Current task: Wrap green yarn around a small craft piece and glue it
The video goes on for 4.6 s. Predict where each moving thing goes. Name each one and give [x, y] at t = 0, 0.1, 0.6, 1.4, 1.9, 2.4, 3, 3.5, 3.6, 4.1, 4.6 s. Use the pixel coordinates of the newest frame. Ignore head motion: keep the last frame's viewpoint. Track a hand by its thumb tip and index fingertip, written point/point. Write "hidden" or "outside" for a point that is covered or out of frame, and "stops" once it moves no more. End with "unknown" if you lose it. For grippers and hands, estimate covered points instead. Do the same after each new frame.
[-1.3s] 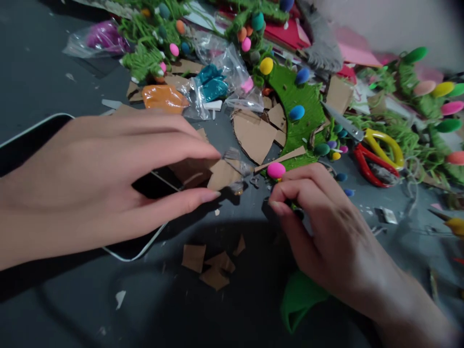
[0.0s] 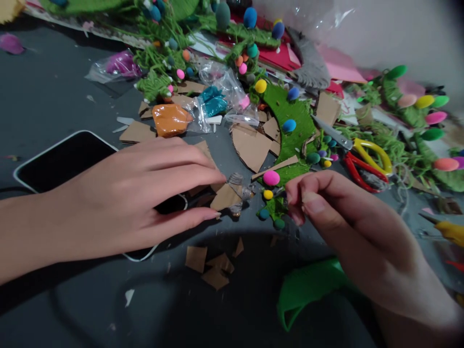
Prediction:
small cardboard star wrapped with grey yarn: [232, 195] [232, 195] [238, 208] [242, 218] [241, 220] [241, 221] [241, 220] [240, 210] [240, 209] [236, 190] [232, 171]
left hand: [216, 209]/[224, 180] [214, 209]/[224, 181] [204, 214]/[232, 192] [212, 223]/[237, 201] [210, 225]/[237, 205] [208, 225]/[237, 204] [206, 226]/[236, 205] [212, 224]/[233, 197] [212, 222]/[232, 195] [214, 208]/[228, 182] [210, 189]/[221, 159]
right hand: [302, 197]/[293, 208] [302, 199]/[294, 208] [299, 187]/[293, 201] [269, 218]/[260, 219] [264, 225]/[262, 229] [267, 225]/[268, 234] [287, 203]/[287, 216] [290, 213]/[292, 223] [291, 214]/[293, 223] [294, 216]/[301, 225] [355, 169]/[350, 187]

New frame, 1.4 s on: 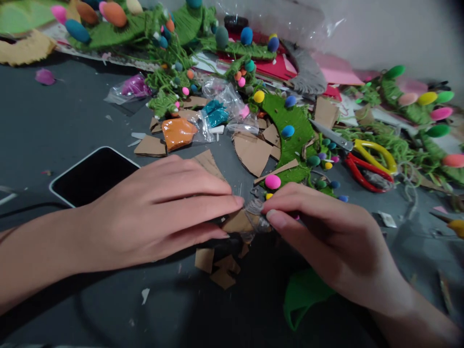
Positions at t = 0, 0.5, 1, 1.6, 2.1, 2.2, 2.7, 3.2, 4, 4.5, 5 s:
small cardboard star wrapped with grey yarn: [246, 220] [246, 222] [246, 224] [245, 223] [244, 213] [244, 212] [240, 194] [235, 176] [211, 175] [203, 169] [223, 169]
left hand: [218, 225]/[240, 204] [216, 227]/[240, 208] [214, 228]/[240, 207] [212, 228]/[239, 208] [218, 226]/[236, 201] [218, 224]/[235, 199] [219, 211]/[231, 187] [215, 194]/[224, 167] unknown
right hand: [270, 219]/[262, 220] [266, 226]/[264, 230] [269, 226]/[270, 234] [286, 205]/[287, 217] [290, 214]/[292, 224] [291, 215]/[293, 223] [295, 217]/[302, 225] [352, 170]/[350, 188] [344, 168]/[343, 198] [272, 185]/[270, 199] [250, 212]/[246, 196]

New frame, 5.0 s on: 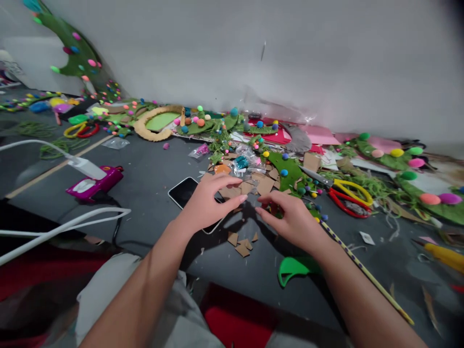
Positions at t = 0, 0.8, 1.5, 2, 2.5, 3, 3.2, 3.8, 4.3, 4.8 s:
small cardboard star wrapped with grey yarn: [246, 189] [244, 209] [244, 209] [244, 209] [244, 209] [244, 209] [244, 208] [253, 213] [246, 200] [240, 192]
loose grey yarn strand: [393, 227] [393, 227] [393, 227] [393, 227] [392, 230] [386, 178] [321, 189] [264, 227] stops
left hand: [243, 198]/[243, 183] [199, 188]/[201, 186] [199, 188]/[199, 186] [197, 185]/[199, 184] [193, 185]/[198, 183] [227, 197]/[230, 194] [245, 213]/[242, 200] [249, 212]/[250, 210] [241, 199]/[244, 191] [236, 194]/[237, 186]
right hand: [259, 210]/[257, 204] [267, 202]/[266, 203] [266, 199]/[268, 193] [290, 185]/[293, 176] [387, 178]/[394, 172] [394, 168]/[389, 164] [340, 180]/[326, 171] [285, 217]/[281, 216] [290, 220]/[285, 211] [282, 225]/[278, 221]

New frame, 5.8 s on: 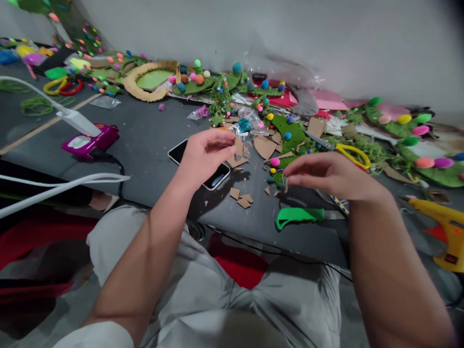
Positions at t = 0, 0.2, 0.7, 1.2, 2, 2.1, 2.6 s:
small cardboard star wrapped with grey yarn: [240, 148] [246, 155] [260, 171] [260, 173] [258, 170] [258, 171] [260, 185]
loose grey yarn strand: [283, 184] [283, 157] [266, 177] [264, 177] [263, 176] [264, 176] [268, 191]
left hand: [238, 151]/[237, 139] [244, 157]/[244, 146] [259, 174]/[260, 164] [263, 170]/[259, 162] [259, 167]/[258, 161] [258, 167]/[257, 161] [259, 181]/[261, 175]
right hand: [297, 175]/[297, 166] [304, 152]/[301, 148] [268, 169]/[267, 165] [266, 169]/[265, 170] [261, 170]/[263, 164] [265, 168]/[264, 166] [269, 185]/[268, 188]

